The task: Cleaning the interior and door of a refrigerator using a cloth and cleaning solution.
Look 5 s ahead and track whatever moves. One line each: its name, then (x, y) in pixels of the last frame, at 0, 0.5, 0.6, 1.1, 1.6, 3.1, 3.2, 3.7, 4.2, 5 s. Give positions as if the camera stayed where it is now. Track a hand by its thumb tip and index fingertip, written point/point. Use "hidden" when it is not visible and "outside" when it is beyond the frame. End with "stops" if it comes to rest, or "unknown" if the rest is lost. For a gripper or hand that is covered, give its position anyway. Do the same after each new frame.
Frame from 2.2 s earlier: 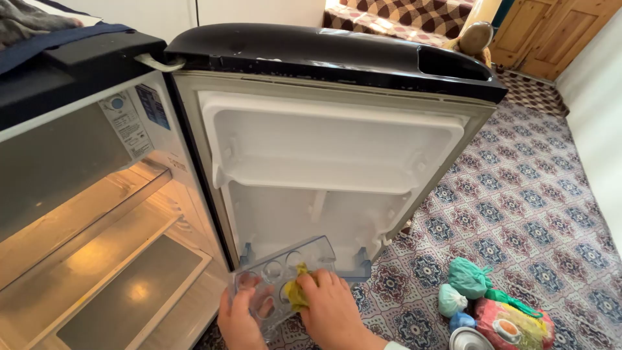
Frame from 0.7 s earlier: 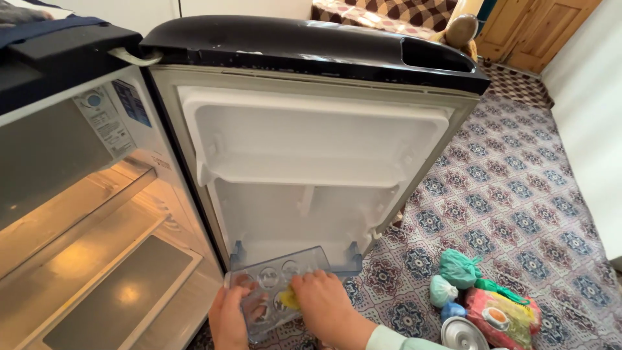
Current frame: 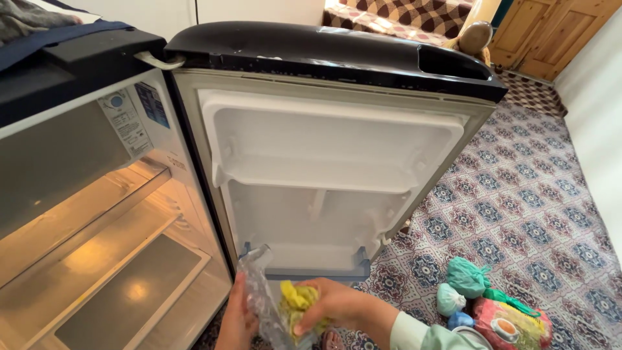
clear plastic egg tray: (269, 301) (245, 304) (243, 305) (238, 311) (225, 298) (230, 297) (234, 297) (239, 297) (233, 299) (275, 304)
yellow cleaning cloth: (300, 304) (283, 295) (270, 320) (281, 314) (292, 315) (299, 285) (292, 287) (299, 296) (289, 287) (305, 298)
left hand: (238, 279)/(254, 278) (223, 302)/(234, 286) (213, 306)/(225, 297) (207, 322)/(210, 313) (191, 306)/(215, 302) (195, 301)/(216, 297) (201, 309)/(207, 299) (210, 300)/(233, 303) (202, 304)/(215, 297) (258, 282)/(282, 285)
right hand: (303, 330)/(284, 307) (285, 317)/(278, 282) (276, 336)/(263, 317) (289, 326)/(282, 311) (300, 325)/(280, 311) (289, 292)/(291, 265) (275, 303)/(279, 278) (273, 326)/(280, 288) (278, 305)/(286, 261) (286, 287)/(290, 299)

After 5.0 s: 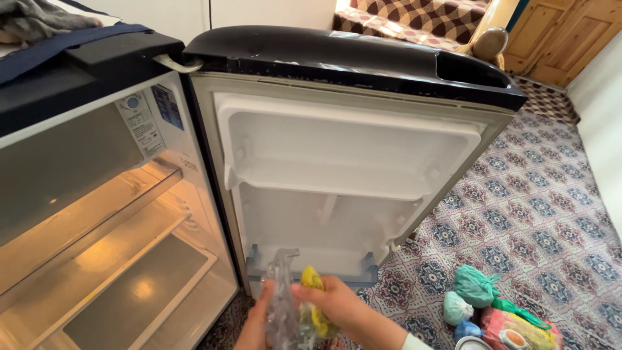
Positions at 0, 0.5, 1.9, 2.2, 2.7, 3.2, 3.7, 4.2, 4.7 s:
clear plastic egg tray: (283, 306) (295, 304) outside outside outside outside stops
yellow cleaning cloth: (314, 301) (308, 333) outside outside outside outside outside (475, 325) (362, 234)
left hand: (266, 285)/(289, 288) (267, 299)/(281, 297) outside unknown
right hand: (295, 290)/(299, 302) outside/(308, 341) outside outside outside outside outside (488, 312)/(473, 311) (357, 242)/(369, 228)

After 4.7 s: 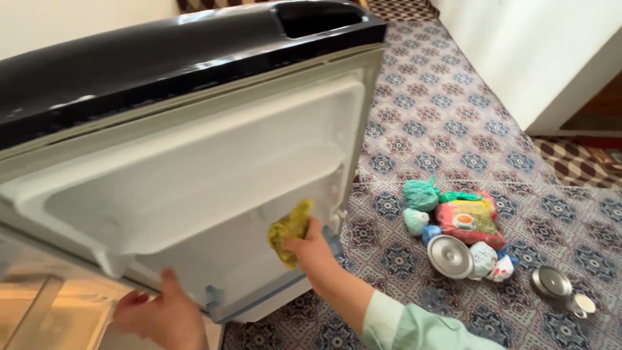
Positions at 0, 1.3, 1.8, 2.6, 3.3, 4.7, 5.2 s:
yellow cleaning cloth: (290, 232) (278, 197) (279, 198) (281, 203) hidden hidden (198, 297)
left hand: (163, 274)/(136, 296) (221, 222)/(228, 190) (231, 223)/(233, 189) (230, 219)/(232, 184) (227, 226)/(230, 190) stops
right hand: (286, 245)/(296, 221) (266, 197)/(275, 177) (275, 204)/(275, 192) (278, 216)/(288, 199) (180, 261)/(182, 246) (195, 269)/(193, 265) (201, 274)/(196, 269)

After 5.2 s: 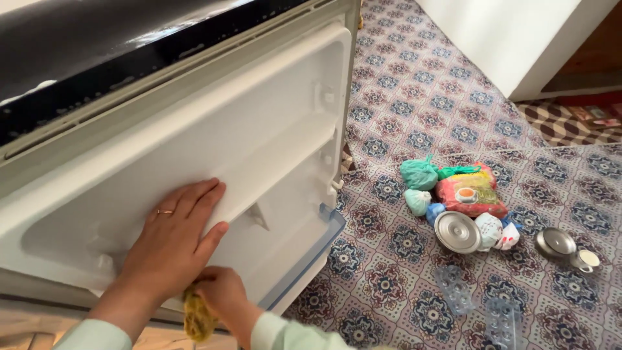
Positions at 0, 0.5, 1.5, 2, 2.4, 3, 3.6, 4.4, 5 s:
yellow cleaning cloth: (198, 313) (183, 313) (244, 220) (256, 221) (264, 221) (276, 221) (292, 225) (253, 214) (270, 217)
left hand: (221, 227)/(217, 187) (220, 229)/(216, 188) (221, 228)/(216, 187) (226, 225)/(221, 188) (225, 226)/(220, 189) (219, 233)/(214, 192) (208, 206)/(214, 176) (229, 215)/(237, 185) (241, 212)/(249, 184)
right hand: (198, 288)/(192, 283) (182, 301)/(187, 280) (241, 223)/(232, 210) (220, 241)/(226, 225) (207, 222)/(222, 206) (290, 219)/(286, 207) (300, 217)/(298, 208) (234, 222)/(265, 214) (251, 222)/(277, 215)

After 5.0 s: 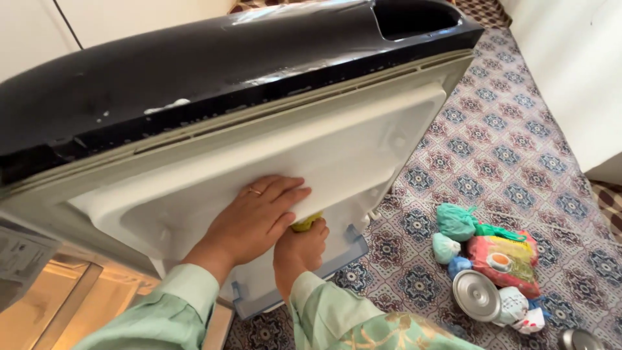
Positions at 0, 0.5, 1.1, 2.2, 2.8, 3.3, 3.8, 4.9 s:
right hand: (288, 222)/(311, 223) (294, 235)/(307, 221) (283, 229)/(307, 209) (317, 214)/(317, 200) (305, 228)/(307, 218) (327, 201)/(342, 185) (346, 193)/(356, 192) (324, 211)/(334, 202)

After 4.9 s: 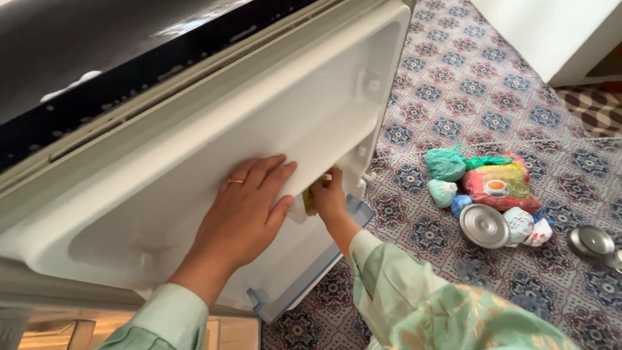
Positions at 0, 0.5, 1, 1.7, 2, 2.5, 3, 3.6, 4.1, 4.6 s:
yellow cleaning cloth: (311, 199) (313, 209) (344, 227) (358, 249) (362, 251) (357, 219) (349, 201) (372, 155) (390, 83) (401, 53)
left hand: (288, 198)/(292, 167) (290, 208)/(292, 172) (333, 220)/(323, 193) (355, 255)/(344, 252) (348, 256)/(347, 248) (355, 222)/(347, 238) (354, 202)/(341, 217) (386, 150)/(354, 157) (405, 92)/(388, 83) (419, 67)/(399, 50)
right hand: (314, 181)/(323, 169) (315, 200)/(312, 190) (354, 217)/(346, 213) (482, 203)/(459, 208) (529, 185)/(494, 184) (520, 79)/(505, 94) (415, 68)/(395, 74) outside outside outside

